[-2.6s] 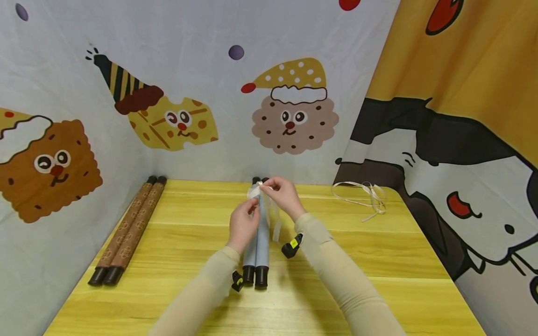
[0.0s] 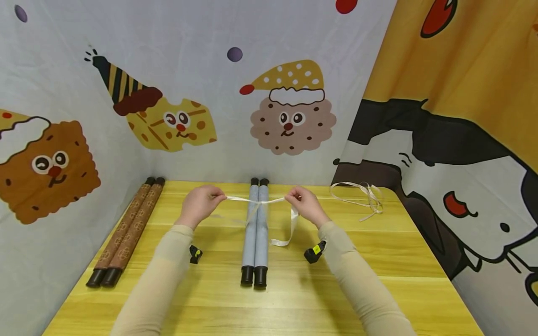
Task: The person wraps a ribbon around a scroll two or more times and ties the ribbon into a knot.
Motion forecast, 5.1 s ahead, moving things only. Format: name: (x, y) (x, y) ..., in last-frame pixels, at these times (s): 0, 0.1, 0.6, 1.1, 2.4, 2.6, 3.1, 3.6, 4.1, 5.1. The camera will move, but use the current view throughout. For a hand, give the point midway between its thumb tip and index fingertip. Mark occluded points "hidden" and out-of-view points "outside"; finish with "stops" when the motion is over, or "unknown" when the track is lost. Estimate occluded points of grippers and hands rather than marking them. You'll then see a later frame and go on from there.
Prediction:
white satin ribbon: (259, 203) (259, 204) (257, 221) (258, 223) (267, 226) stops
light blue scroll: (256, 233) (256, 233) (256, 233) (257, 233) (268, 234) stops
left hand: (226, 198) (222, 199) (205, 206) (199, 219) (207, 225) (208, 224) (228, 217) (252, 230) (254, 238) (261, 223)
right hand: (289, 198) (291, 199) (307, 210) (311, 221) (322, 228) stops

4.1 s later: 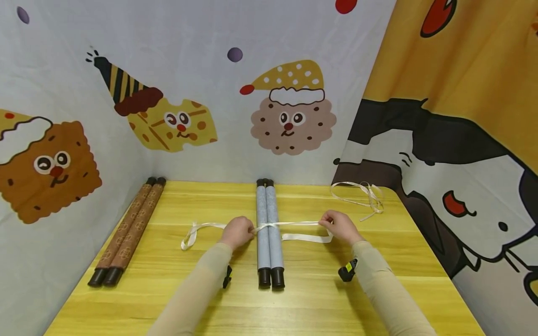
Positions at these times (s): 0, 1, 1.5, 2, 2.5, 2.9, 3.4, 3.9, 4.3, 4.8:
left hand: (255, 237) (261, 222) (265, 220) (268, 223) (269, 224) (269, 225) stops
right hand: (323, 223) (323, 226) (323, 226) (322, 225) (307, 226) (301, 242) (307, 226) (303, 241) (306, 236) (300, 185)

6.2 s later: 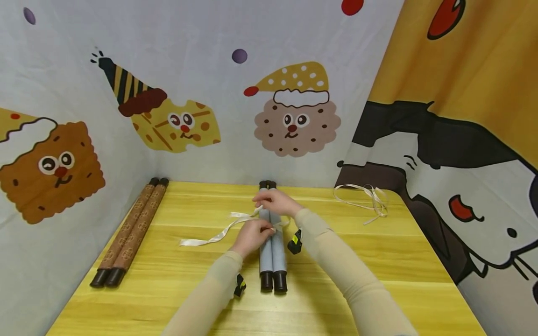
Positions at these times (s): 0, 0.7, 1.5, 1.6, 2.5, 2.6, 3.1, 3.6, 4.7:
left hand: (275, 232) (275, 227) (260, 212) (253, 207) (237, 221) (237, 222) (228, 197) (210, 186) (250, 220)
right hand: (257, 202) (274, 220) (275, 223) (276, 223) (276, 225) (276, 226) (276, 225) (276, 223) (277, 217)

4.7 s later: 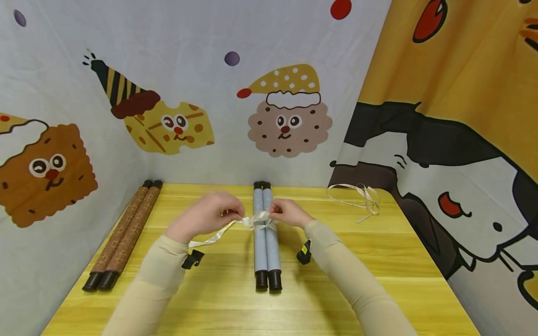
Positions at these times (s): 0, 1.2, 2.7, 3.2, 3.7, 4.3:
left hand: (244, 220) (265, 225) (261, 222) (258, 224) stops
right hand: (271, 216) (270, 218) (276, 239) (283, 242) (305, 236) (314, 226)

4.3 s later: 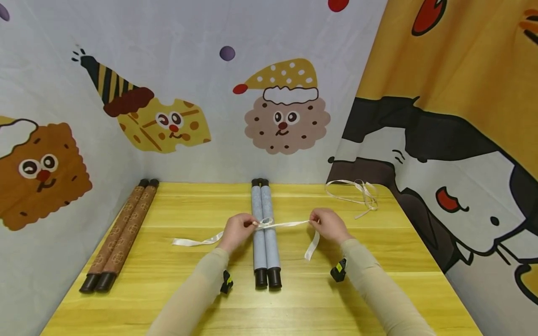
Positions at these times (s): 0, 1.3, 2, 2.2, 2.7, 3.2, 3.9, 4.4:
right hand: (313, 224) (309, 228) (309, 228) (309, 228) (311, 225) (316, 228) (283, 227) (282, 235)

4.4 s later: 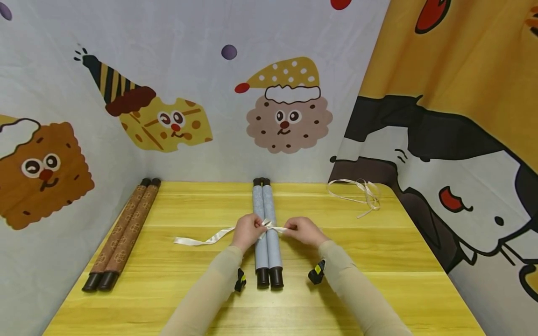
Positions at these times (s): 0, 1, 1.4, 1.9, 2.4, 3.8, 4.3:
right hand: (284, 234) (278, 226) (273, 225) (274, 225) (273, 227) (269, 224) (268, 224)

